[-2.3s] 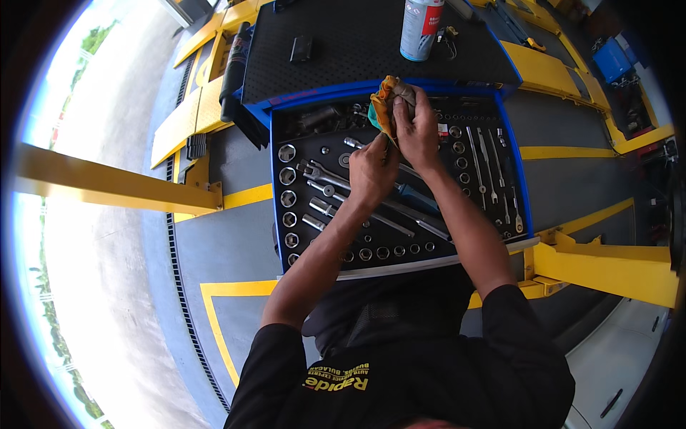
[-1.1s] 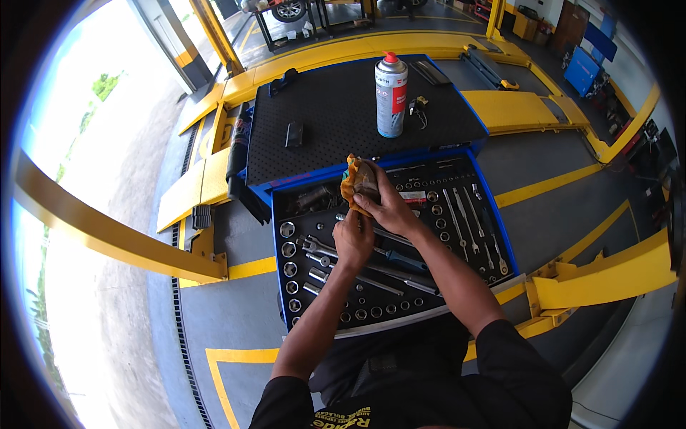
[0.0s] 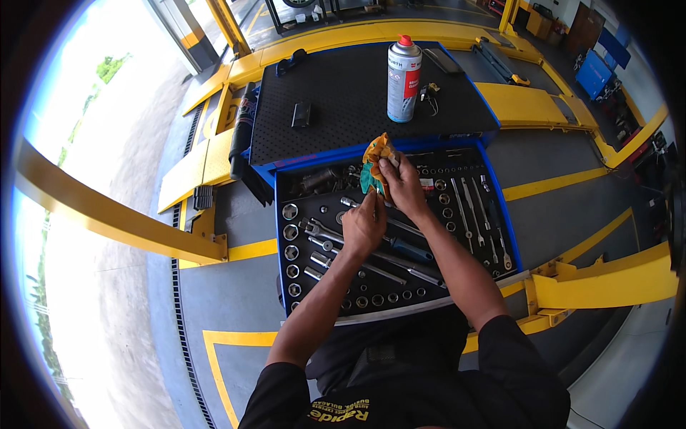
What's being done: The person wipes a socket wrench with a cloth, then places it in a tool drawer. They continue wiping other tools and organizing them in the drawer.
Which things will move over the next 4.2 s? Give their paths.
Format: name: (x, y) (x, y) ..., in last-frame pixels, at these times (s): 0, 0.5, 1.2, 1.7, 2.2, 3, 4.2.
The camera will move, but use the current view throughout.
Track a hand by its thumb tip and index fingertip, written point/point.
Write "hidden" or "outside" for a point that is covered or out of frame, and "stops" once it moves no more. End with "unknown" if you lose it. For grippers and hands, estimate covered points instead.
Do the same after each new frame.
left hand: (380, 202)/(376, 199) (383, 203)/(379, 203) (379, 199)/(374, 200) (377, 200)/(372, 202) (382, 197)/(377, 195) (384, 199)/(379, 200) (369, 189)/(380, 205)
right hand: (377, 165)/(381, 153) (384, 158)/(382, 158) (376, 165)/(375, 158) (369, 171)/(371, 160) (401, 149)/(389, 148) (403, 145)/(395, 143) (374, 168)/(378, 150)

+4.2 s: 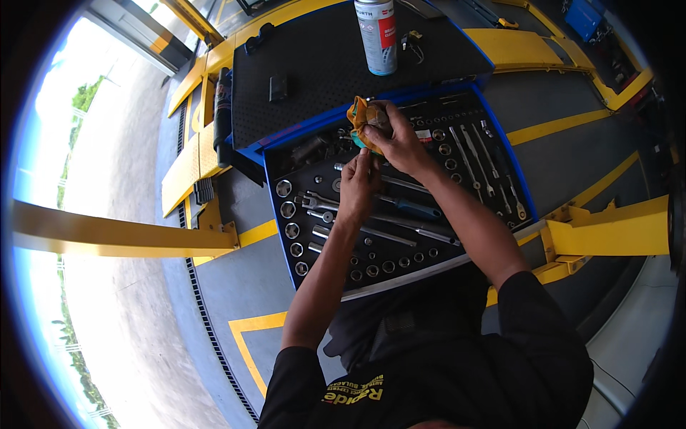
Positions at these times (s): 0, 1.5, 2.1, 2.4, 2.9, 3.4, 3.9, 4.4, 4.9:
yellow and green cloth: (366, 123) (386, 150) (448, 297) (414, 272) (389, 264) (388, 276) (421, 275) (390, 277) (393, 258)
small blue-handled ratchet wrench: hidden (390, 111) (485, 267) (450, 306) (431, 298) hidden hidden hidden (391, 290)
left hand: (362, 149)/(376, 165) (363, 173)/(369, 156) (438, 283)/(441, 250) (392, 261)/(413, 245) (332, 265)/(357, 245) (376, 288)/(386, 261) (399, 298)/(410, 273) (370, 288)/(389, 262) (356, 270)/(395, 243)
right hand: (363, 127)/(365, 107) (386, 127)/(376, 119) (468, 273)/(479, 239) (443, 308)/(462, 293) (445, 304)/(464, 280) (412, 317)/(425, 307) (426, 324)/(439, 306) (410, 347)/(414, 329) (411, 342)/(424, 322)

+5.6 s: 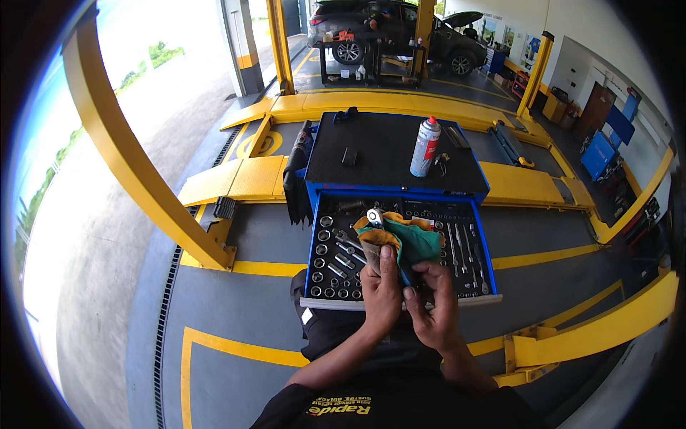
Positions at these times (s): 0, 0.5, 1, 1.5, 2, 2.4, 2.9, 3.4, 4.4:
yellow and green cloth: (399, 239) (398, 255) (414, 256) (353, 272) (356, 278) stops
small blue-handled ratchet wrench: (392, 253) (425, 245) (411, 232) (479, 213) (478, 211) (462, 206) (450, 212) stops
left hand: (388, 251)/(405, 250) (377, 246)/(395, 204) (415, 244)/(422, 233) (331, 250)/(350, 246) (339, 256)/(355, 255) (341, 257)/(356, 256) (342, 257)/(357, 255) (340, 257)/(354, 255) (346, 258)/(360, 258)
right hand: (410, 289)/(420, 269) (437, 263)/(424, 267) (418, 279)/(418, 276) (482, 217)/(474, 221) (477, 207)/(475, 208) (453, 210)/(462, 208) (449, 211)/(453, 210) (462, 205)/(467, 203) (445, 214)/(466, 210)

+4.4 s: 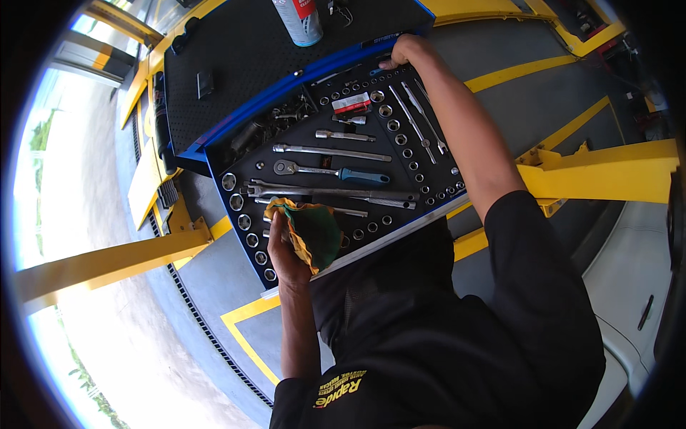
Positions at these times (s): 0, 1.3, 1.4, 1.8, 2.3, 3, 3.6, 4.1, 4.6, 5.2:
yellow and green cloth: (307, 232) (311, 225) (307, 223) (288, 226) (295, 226) (399, 246) (250, 310) (245, 353) (262, 335) (207, 291)
medium blue-handled ratchet wrench: (465, 140) (465, 140) (465, 140) (463, 135) (467, 137) outside (303, 428) (266, 412) (318, 404) (281, 374)
left hand: (273, 216)/(290, 203) (283, 206)/(304, 194) (273, 208)/(294, 194) (247, 219)/(277, 196) (251, 220)/(280, 196) (357, 251)/(322, 177) (208, 316)/(220, 273) (185, 366)/(217, 333) (262, 337)/(187, 308) (169, 318)/(166, 274)
right hand: (375, 68)/(403, 50) (432, 112)/(439, 97) (431, 111)/(437, 97) (433, 103)/(436, 93) (439, 96)/(438, 87) (369, 230)/(369, 181) (333, 327)/(314, 300) (320, 371)/(327, 357) (329, 353)/(339, 337) (330, 352)/(357, 357)

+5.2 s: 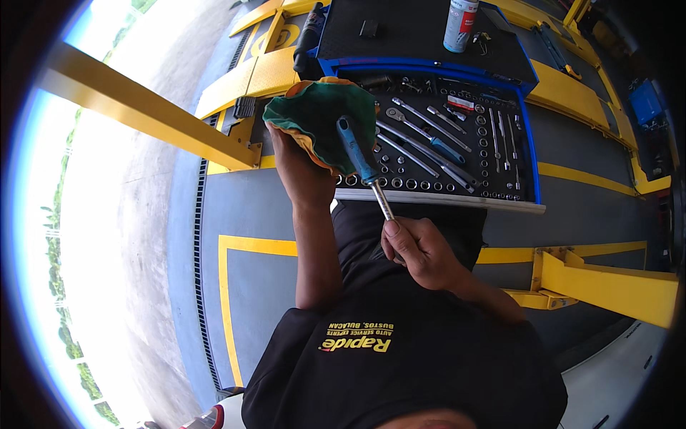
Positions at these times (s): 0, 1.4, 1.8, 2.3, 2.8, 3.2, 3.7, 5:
yellow and green cloth: (322, 122) (379, 127) (343, 125) (407, 131) (360, 131) (386, 123) (334, 122) (352, 158)
medium blue-handled ratchet wrench: (372, 178) (387, 193) (388, 179) (406, 197) (386, 176) (395, 194) (380, 169) (373, 209)
left hand: (271, 117)/(301, 91) (357, 117)/(368, 118) (297, 119)/(331, 102) (400, 134)/(376, 105) (299, 146)/(341, 110) (374, 128)/(373, 108) (298, 125)/(327, 94) (320, 131)/(339, 127)
right hand: (389, 222)/(394, 256) (385, 226)/(392, 244) (399, 223)/(404, 259) (397, 217)/(401, 235) (390, 224)/(393, 241) (390, 213)/(393, 234) (391, 213)/(398, 246) (371, 233)/(385, 225)

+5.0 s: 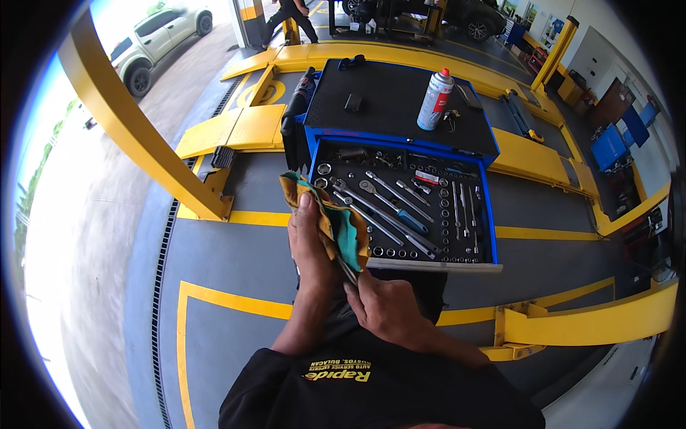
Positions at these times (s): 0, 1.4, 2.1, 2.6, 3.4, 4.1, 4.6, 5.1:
yellow and green cloth: (332, 223) (296, 228) (338, 197) (313, 215) (295, 195) (299, 195) (355, 194) (321, 221)
medium blue-handled ratchet wrench: (346, 268) hidden (362, 253) (336, 263) (613, 280) (460, 271) (371, 259) (345, 271)
left hand: (308, 197)/(323, 194) (275, 216)/(306, 199) (331, 197)/(328, 168) (274, 187)/(305, 183) (249, 192)/(280, 163) (257, 187)/(283, 160) (359, 198)/(346, 167) (282, 189)/(325, 192)
right hand: (343, 289)/(355, 283) (335, 289)/(347, 314) (359, 268)/(368, 294) (336, 292)/(352, 303) (572, 288)/(535, 283) unknown

